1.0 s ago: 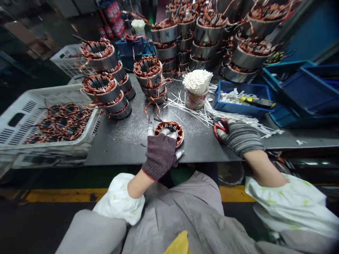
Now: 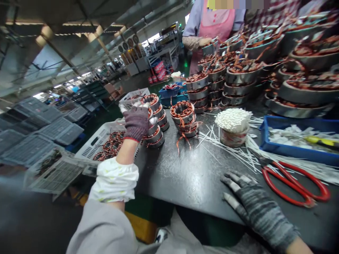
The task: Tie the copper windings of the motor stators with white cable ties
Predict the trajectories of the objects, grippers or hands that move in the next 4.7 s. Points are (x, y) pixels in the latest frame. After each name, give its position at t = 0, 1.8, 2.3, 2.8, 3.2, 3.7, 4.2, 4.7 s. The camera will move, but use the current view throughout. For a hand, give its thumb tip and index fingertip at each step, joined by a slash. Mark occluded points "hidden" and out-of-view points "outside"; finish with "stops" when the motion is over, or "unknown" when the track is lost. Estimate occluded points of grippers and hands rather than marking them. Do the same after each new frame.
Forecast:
copper-wound motor stator: (182, 113) (200, 170) (203, 169) (200, 171) (202, 168) stops
white cable tie: hidden hidden hidden hidden (248, 140) (220, 197) (218, 196) (220, 197)
right hand: (229, 194)/(223, 179) (209, 187)/(204, 170) (200, 185)/(198, 183) (241, 124)/(245, 121) (266, 156)/(261, 156) (237, 222)/(230, 228) (232, 217)/(225, 225) (239, 225)/(231, 225)

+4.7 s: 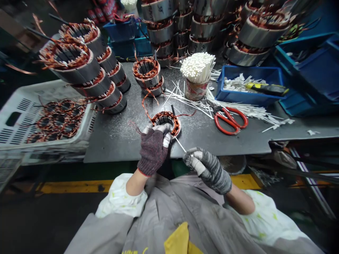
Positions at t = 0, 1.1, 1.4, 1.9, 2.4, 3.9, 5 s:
copper-wound motor stator: (166, 126) (163, 125) (163, 125) (164, 125) (163, 125) (170, 134) (165, 129)
white cable tie: (181, 145) (176, 135) (175, 135) (176, 135) (175, 131) (190, 111) (187, 105)
left hand: (168, 135)/(169, 127) (171, 138)/(175, 129) (172, 138)/(175, 130) (172, 139)/(176, 129) (174, 139)/(176, 132) (175, 151)/(178, 149) (168, 141)/(169, 137)
right hand: (193, 160)/(188, 162) (178, 138)/(180, 140) (178, 137)/(178, 138) (178, 137)/(177, 138) (176, 138)/(178, 140) (179, 132)/(175, 137) (217, 96)/(217, 95)

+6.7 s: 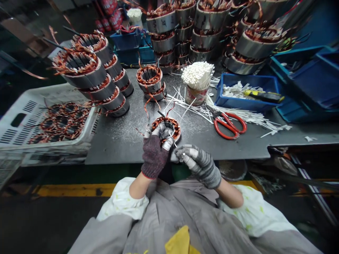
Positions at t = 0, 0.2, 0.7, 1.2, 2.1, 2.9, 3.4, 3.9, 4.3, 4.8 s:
copper-wound motor stator: (166, 131) (166, 131) (165, 131) (166, 131) (164, 132) (164, 130) (174, 138) (175, 137) (166, 136) (164, 130)
white cable tie: (175, 145) (175, 144) (177, 142) (175, 140) (175, 141) (172, 137) (165, 99) stops
left hand: (169, 139)/(163, 127) (170, 139)/(161, 125) (172, 140)/(175, 135) (173, 143)/(177, 136) (174, 145)/(177, 137) (167, 145)/(169, 140) (170, 154)/(178, 148) (170, 151)/(175, 149) (171, 150)/(175, 145) (168, 144)/(172, 136)
right hand: (184, 156)/(177, 155) (184, 156)/(176, 154) (179, 144)/(179, 144) (178, 143)/(178, 142) (178, 141)/(175, 141) (179, 137)/(176, 144) (185, 141)/(178, 130) (177, 142)/(177, 144) (197, 109)/(195, 107) (203, 134)/(195, 131)

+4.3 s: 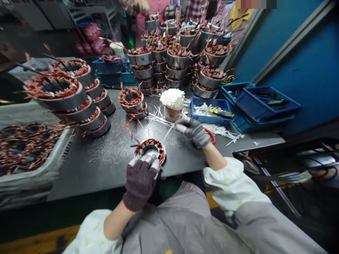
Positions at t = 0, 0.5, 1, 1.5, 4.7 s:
red-handled scissors: (209, 135) (209, 135) (209, 135) (209, 135) (194, 153)
white cable tie: hidden (167, 140) (162, 166) (162, 155) hidden
left hand: (156, 167)/(159, 161) (152, 162)/(156, 153) (152, 161)/(156, 154) (154, 157)/(154, 153) (150, 160)/(150, 159)
right hand: (175, 127)/(174, 125) (182, 150)/(175, 147) (176, 184)/(168, 188) (161, 160)/(163, 158) (185, 157)/(187, 147)

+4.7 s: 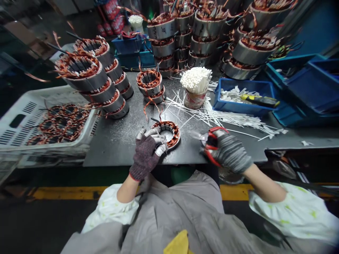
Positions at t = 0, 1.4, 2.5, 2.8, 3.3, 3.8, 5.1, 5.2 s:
copper-wound motor stator: (166, 135) (165, 135) (113, 126) (112, 117) (111, 114) stops
copper-wound motor stator: (150, 82) (150, 82) (150, 82) (150, 82) (147, 79) (171, 130) (170, 132) (168, 135)
red-handled scissors: (213, 143) (211, 137) (226, 124) stops
left hand: (164, 145)/(164, 144) (164, 148)/(164, 137) (121, 131)/(115, 127) (120, 121)/(113, 119) (159, 86)/(151, 87) (180, 143)/(175, 142) (168, 144)/(173, 138) (170, 148)/(173, 142)
right hand: (201, 147)/(205, 136) (201, 135)/(211, 136) (160, 126)/(158, 115) (170, 119)/(168, 110) (191, 139)/(188, 129) (181, 142)/(175, 137) (212, 92)/(208, 94) (212, 81)/(214, 79)

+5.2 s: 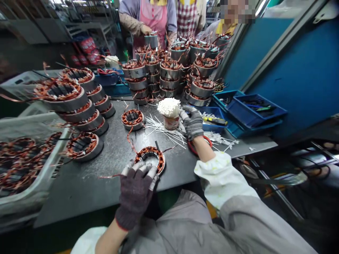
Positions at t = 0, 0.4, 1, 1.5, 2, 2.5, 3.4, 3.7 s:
white cable tie: hidden (173, 125) (164, 170) (162, 171) (159, 167) stops
left hand: (153, 176)/(156, 169) (154, 173)/(155, 163) (155, 171)/(156, 164) (154, 165)/(152, 156) (155, 169)/(157, 164) (156, 170)/(158, 164) (159, 170)/(160, 164) (156, 173)/(158, 166)
right hand: (181, 111)/(182, 109) (189, 130)/(186, 130) (179, 190)/(173, 192) (165, 172)/(162, 171) (161, 168)/(163, 168) (164, 169)/(163, 168) unknown

